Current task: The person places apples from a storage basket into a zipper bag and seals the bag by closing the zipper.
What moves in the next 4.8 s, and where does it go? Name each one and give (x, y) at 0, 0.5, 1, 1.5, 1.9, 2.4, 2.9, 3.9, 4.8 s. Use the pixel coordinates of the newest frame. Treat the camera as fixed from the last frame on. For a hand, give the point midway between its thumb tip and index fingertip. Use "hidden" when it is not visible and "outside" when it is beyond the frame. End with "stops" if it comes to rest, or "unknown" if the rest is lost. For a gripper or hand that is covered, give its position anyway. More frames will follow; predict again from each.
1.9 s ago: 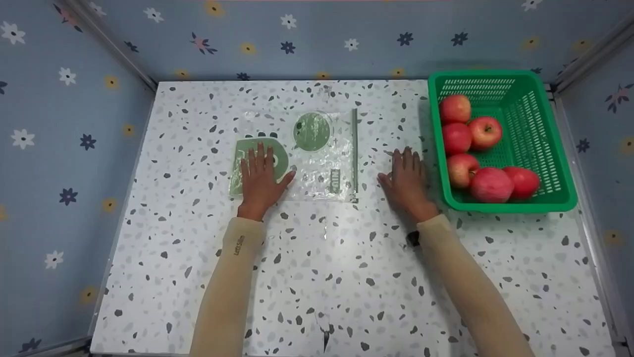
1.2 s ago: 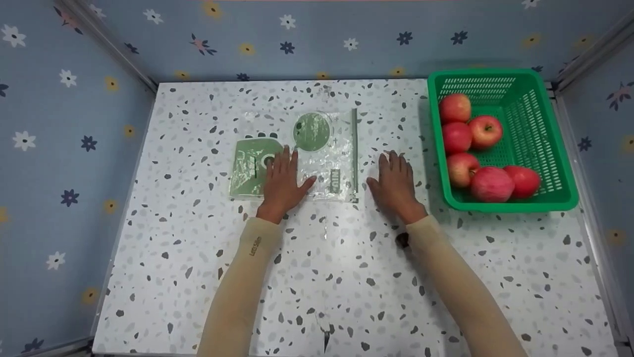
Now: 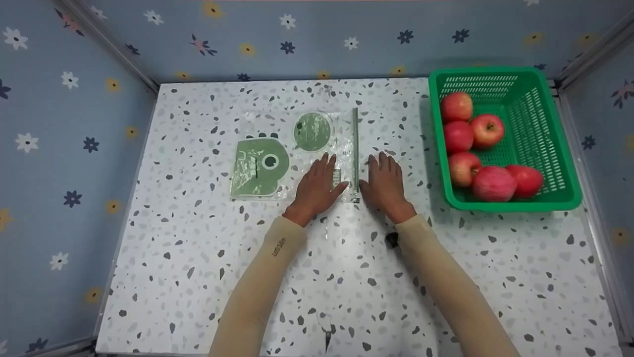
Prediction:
left hand: (333, 165) (338, 163) (340, 161) (340, 159) (339, 161) (339, 163) (340, 161) (330, 148) (333, 149)
right hand: (359, 164) (354, 166) (347, 172) (344, 175) (346, 174) (350, 159) (352, 157) (359, 157) (363, 151)

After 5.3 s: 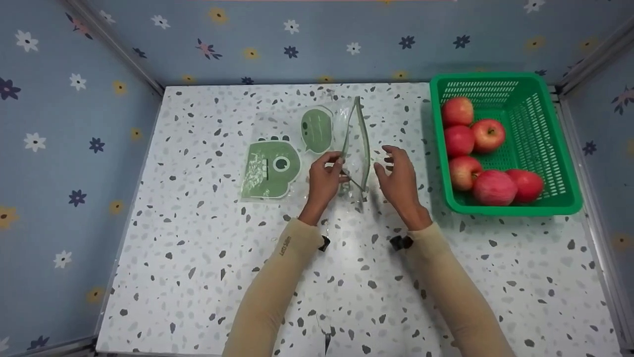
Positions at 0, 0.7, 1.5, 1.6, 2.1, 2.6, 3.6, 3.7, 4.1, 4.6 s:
large pinkish-red apple: (494, 188) (494, 188) (494, 188) (494, 188) (494, 188) (494, 188) (494, 187) (494, 187) (497, 179) (493, 168)
right hand: (372, 151) (403, 148) (441, 149) (446, 149) (459, 155) (457, 164) (476, 178) (476, 178) (482, 170) (477, 159)

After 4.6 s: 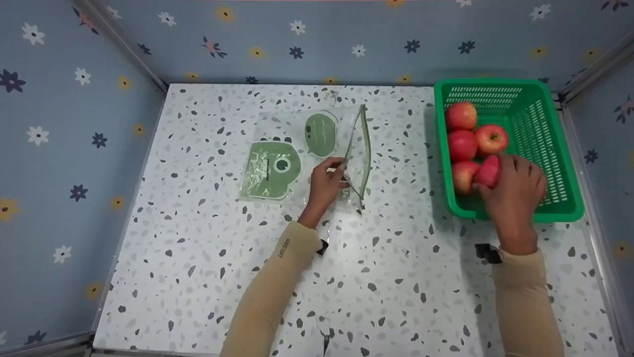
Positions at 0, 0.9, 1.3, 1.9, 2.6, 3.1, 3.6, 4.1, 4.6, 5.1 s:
large pinkish-red apple: (496, 174) (466, 164) (448, 162) (412, 164) (388, 167) (373, 167) (368, 167) (369, 165) (364, 164) (352, 162)
right hand: (479, 164) (447, 156) (430, 155) (391, 161) (370, 164) (358, 164) (353, 164) (354, 164) (353, 161) (347, 159)

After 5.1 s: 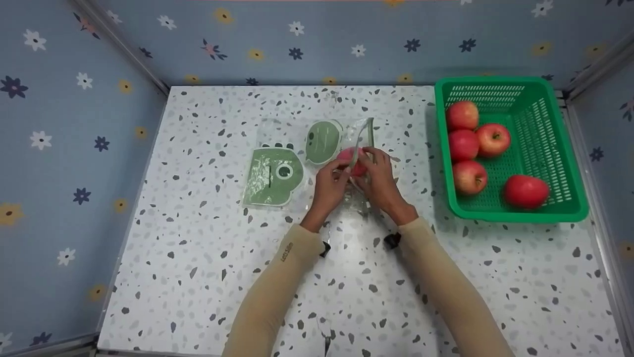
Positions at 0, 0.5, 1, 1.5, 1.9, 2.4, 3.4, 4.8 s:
large pinkish-red apple: (353, 163) (346, 162) (339, 161) stops
right hand: (348, 159) (345, 159) (344, 156) (353, 159) (373, 161) (415, 159) (466, 167) (462, 172)

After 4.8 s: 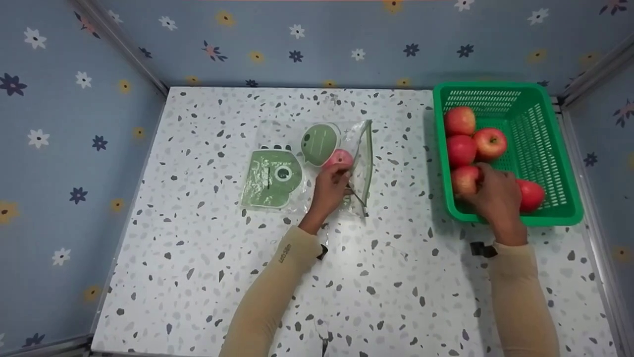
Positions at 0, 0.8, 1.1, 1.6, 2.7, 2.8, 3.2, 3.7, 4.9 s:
red and yellow apple: (468, 182) (473, 174) (470, 167) (458, 159) (393, 169) (390, 169) (375, 170) (367, 168) (352, 162)
right hand: (460, 175) (467, 169) (466, 163) (454, 157) (388, 165) (385, 165) (369, 166) (359, 163) (354, 162)

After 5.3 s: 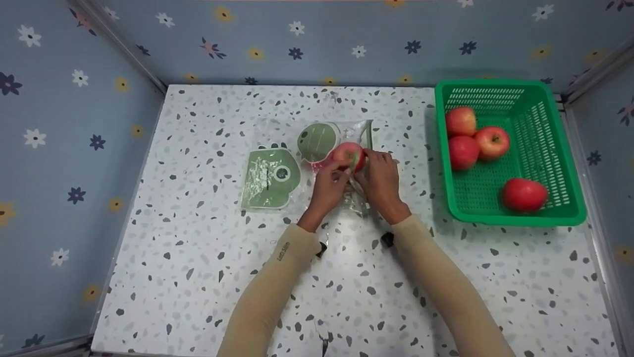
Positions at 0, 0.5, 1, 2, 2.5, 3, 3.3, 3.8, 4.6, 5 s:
right hand: (352, 156) (350, 149) (351, 148) (415, 156) (463, 156) (498, 164) (511, 170) (515, 177) (513, 187) (506, 184)

